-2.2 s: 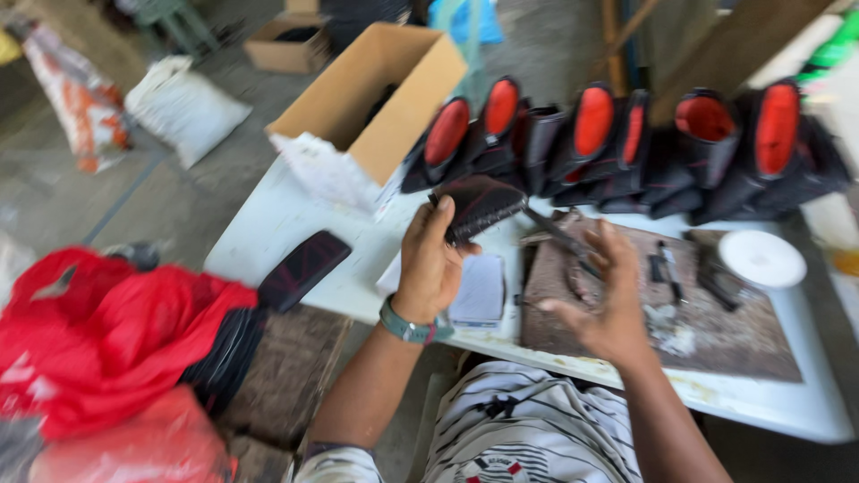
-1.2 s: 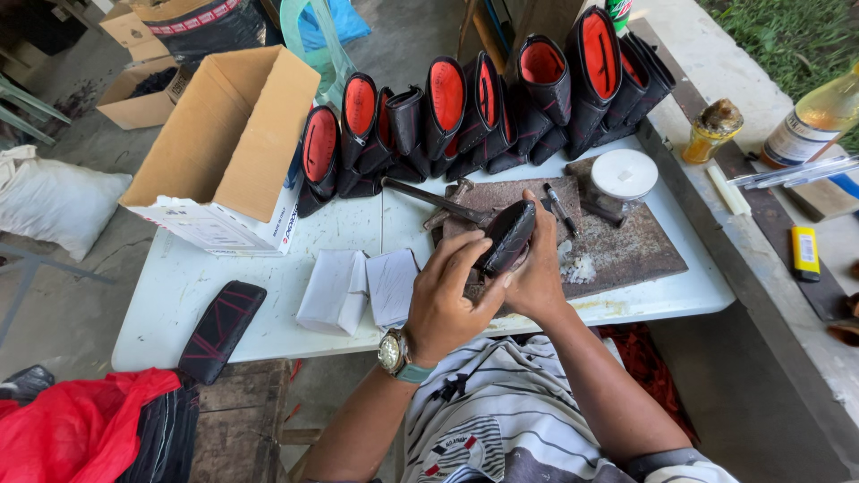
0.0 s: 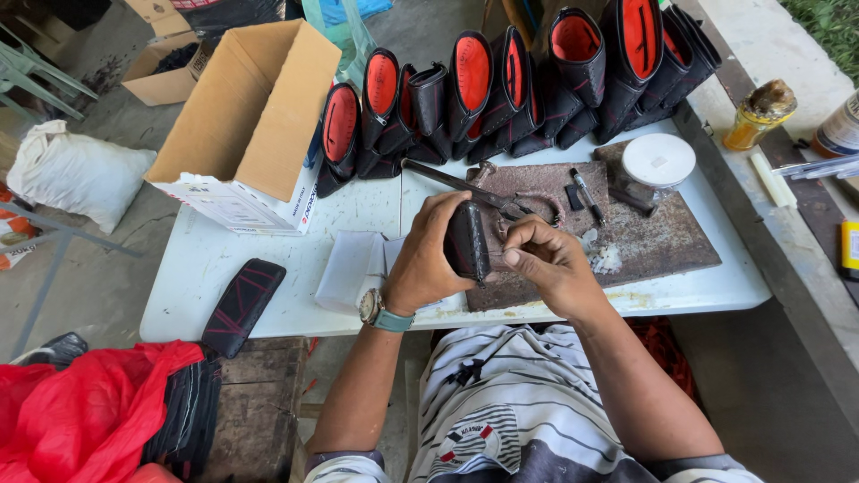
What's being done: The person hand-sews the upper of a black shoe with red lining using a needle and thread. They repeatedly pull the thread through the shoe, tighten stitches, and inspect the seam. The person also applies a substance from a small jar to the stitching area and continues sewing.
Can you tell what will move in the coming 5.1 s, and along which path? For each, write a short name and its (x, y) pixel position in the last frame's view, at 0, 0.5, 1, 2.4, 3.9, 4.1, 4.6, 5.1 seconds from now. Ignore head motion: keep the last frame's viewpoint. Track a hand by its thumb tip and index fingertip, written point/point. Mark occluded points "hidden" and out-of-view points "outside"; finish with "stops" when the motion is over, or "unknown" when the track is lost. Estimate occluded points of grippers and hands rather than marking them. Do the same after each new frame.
black zippered pouch with red lining (shoe upper): (467, 241) (468, 237) (471, 237) (522, 345) (543, 311) (543, 314) (547, 319) (545, 306)
left hand: (493, 280)/(467, 192) (488, 264)/(466, 186) (493, 265)/(466, 185) (509, 314)/(510, 273) (518, 308)/(502, 252) (531, 316)/(521, 274) (531, 315)/(524, 279) (530, 306)/(517, 270)
right hand: (506, 255)/(506, 253) (495, 256)/(495, 251) (501, 275)/(505, 268) (547, 330)/(538, 290) (528, 336)/(530, 299) (539, 333)/(532, 303) (555, 321)/(544, 301) (554, 309)/(542, 284)

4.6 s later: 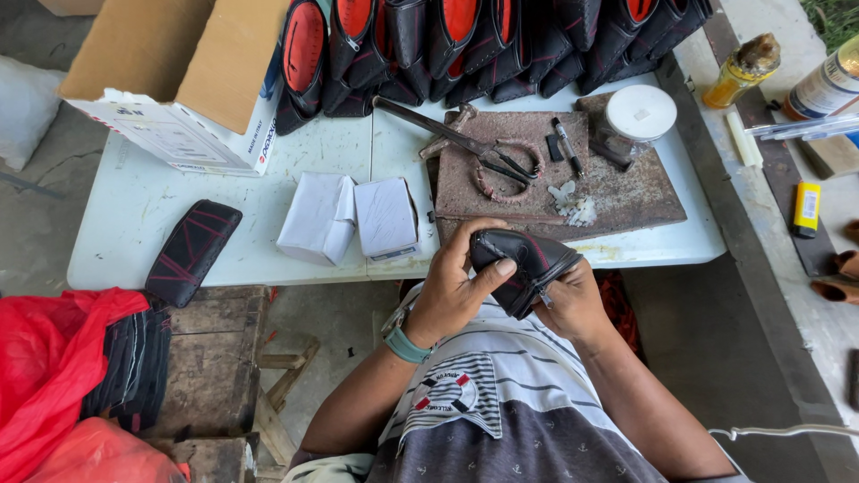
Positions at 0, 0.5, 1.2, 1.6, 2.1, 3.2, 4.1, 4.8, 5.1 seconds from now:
black zippered pouch with red lining (shoe upper): (523, 268) (524, 255) (502, 258) (489, 274) (501, 271) (498, 277) (490, 263) (481, 259) (496, 260)
left hand: (512, 263)/(504, 227) (512, 253)/(499, 217) (487, 239)/(478, 218) (464, 229)/(469, 227) (501, 254)/(490, 226) (474, 224)/(472, 233) (465, 236)/(467, 220) (460, 212)/(455, 208) (473, 208)/(473, 207)
right hand: (529, 271)/(519, 251) (530, 259)/(520, 234) (521, 272)/(509, 265) (502, 278)/(492, 249) (503, 240)/(498, 242) (495, 259)/(499, 241) (505, 224)/(512, 198) (493, 214)/(498, 190) (507, 222)/(503, 215)

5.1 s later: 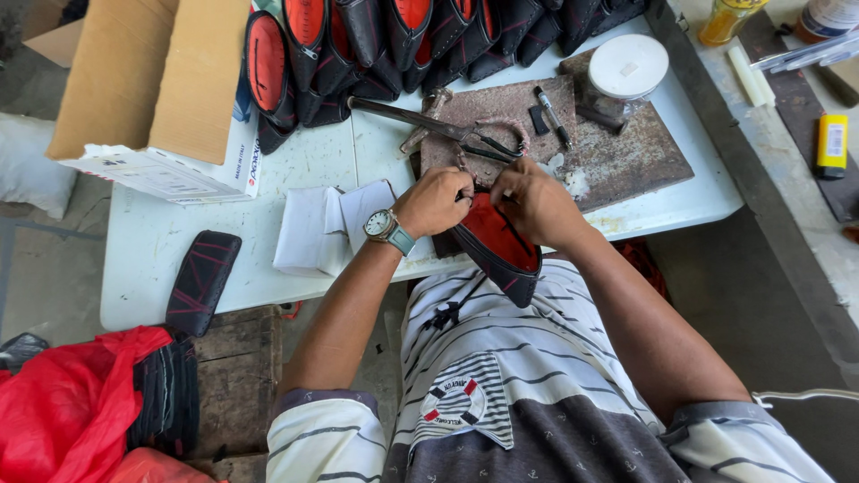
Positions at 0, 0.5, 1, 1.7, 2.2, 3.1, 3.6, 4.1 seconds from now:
black zippered pouch with red lining (shoe upper): (497, 247) (491, 251) (490, 253) (482, 247) (482, 247) (471, 258) (476, 264) (483, 265)
left hand: (466, 197)/(466, 195) (464, 201)/(465, 195) (463, 209)/(466, 202) (457, 207)/(458, 201) (451, 212)/(455, 204) (457, 221)/(429, 213) (462, 238)/(455, 213) (459, 230)/(456, 219)
right hand: (502, 207)/(498, 199) (475, 207)/(473, 197) (472, 218)/(474, 205) (484, 235)/(477, 200) (484, 219)/(484, 218) (468, 218)/(470, 214) (473, 222)/(476, 219) (484, 222)/(482, 222)

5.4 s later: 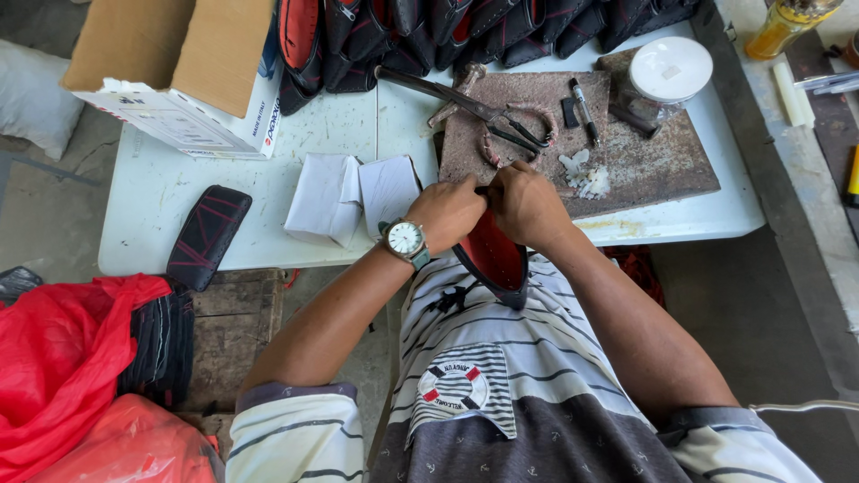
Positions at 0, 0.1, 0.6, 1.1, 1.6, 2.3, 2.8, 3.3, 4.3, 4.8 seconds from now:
black zippered pouch with red lining (shoe upper): (491, 255) (488, 246) (486, 227) (481, 223) (454, 190) (455, 186) (455, 186) (455, 186) (461, 190) (449, 171)
small glass jar of yellow substance: (777, 32) (777, 32) (777, 32) (777, 32) (777, 32) (807, 14) (565, 237) (535, 67) (543, 73) (543, 73)
crusty brown and gold jar lid: (808, 5) (808, 5) (808, 5) (808, 5) (808, 5) outside (610, 219) (665, 173) stops
left hand: (466, 211)/(465, 211) (467, 201)/(466, 201) (458, 182)/(471, 161) (477, 169)/(469, 158) (461, 143)/(450, 140) (413, 91)/(406, 82) (586, 266)/(577, 215) (555, 96)/(539, 48) (459, 160)/(450, 147) (434, 153)/(426, 133)
right hand: (492, 196)/(498, 195) (495, 187)/(499, 188) (495, 169)/(498, 175) (490, 166)/(496, 166) (639, 81)/(685, 24) (781, 14)/outside (588, 245)/(581, 211) (639, 197)/(687, 134) (592, 96)/(547, 101) (604, 76)/(554, 82)

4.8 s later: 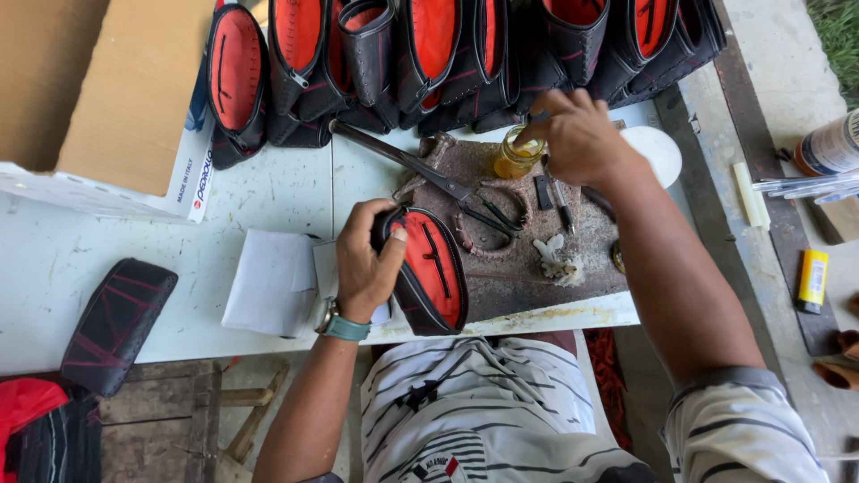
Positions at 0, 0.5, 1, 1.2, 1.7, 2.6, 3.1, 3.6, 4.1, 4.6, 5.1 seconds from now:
black zippered pouch with red lining (shoe upper): (423, 270) (412, 288) (431, 296) (440, 303) (451, 282) (448, 280) (437, 271) (427, 270) (429, 273) (435, 272) (439, 272)
left hand: (400, 231)/(391, 206) (375, 235)/(376, 227) (376, 217)/(390, 217) (368, 213)/(382, 230) (385, 188)/(376, 174) (421, 232)/(413, 215) (390, 223)/(389, 223) (403, 220)/(382, 215) (403, 215)/(392, 205) stops
right hand: (572, 147)/(521, 144) (630, 96)/(631, 44) (458, 245)/(461, 133) (461, 223)/(460, 114) (442, 232)/(432, 118) (435, 222)/(423, 142) (430, 220)/(410, 156) (421, 218)/(403, 155) (425, 223)/(403, 168) (436, 244)/(422, 208) (428, 224)/(426, 210)

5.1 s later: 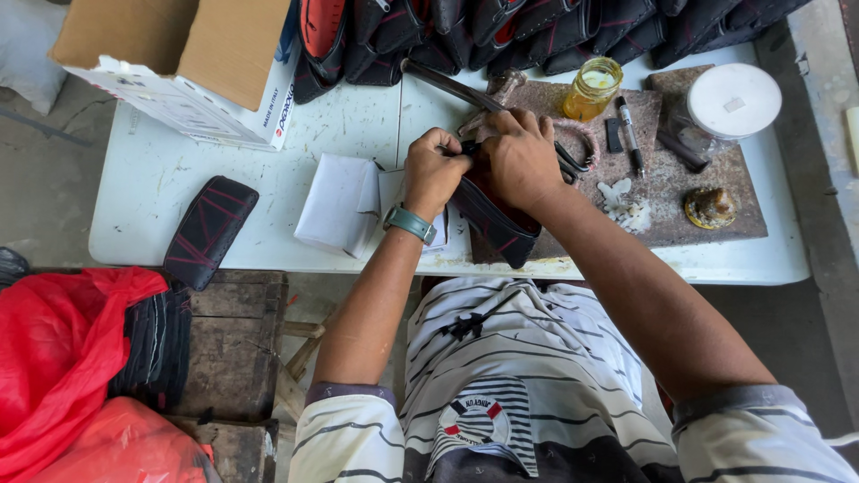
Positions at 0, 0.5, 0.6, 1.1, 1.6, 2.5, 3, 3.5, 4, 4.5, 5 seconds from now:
black zippered pouch with red lining (shoe upper): (495, 211) (498, 214) (498, 215) (495, 216) (501, 221) (485, 187) (482, 190) (473, 194) (475, 193) (472, 198) (481, 191)
left hand: (465, 160)/(459, 151) (470, 159)/(464, 149) (468, 157)/(461, 146) (467, 156)/(463, 147) (471, 163)/(469, 154) (454, 153)/(444, 151) (447, 166)/(436, 163) (440, 172)/(429, 169) (442, 178)/(431, 173) (435, 171)/(426, 168) (441, 175)/(432, 170)
right hand: (488, 171)/(487, 157) (485, 176)/(487, 164) (490, 177)/(490, 167) (482, 185)/(481, 161) (484, 179)/(490, 163) (492, 213)/(503, 175) (458, 180)/(461, 163) (450, 174)/(449, 170) (451, 169)/(451, 173) (461, 180)/(463, 175) (465, 191)/(466, 169)

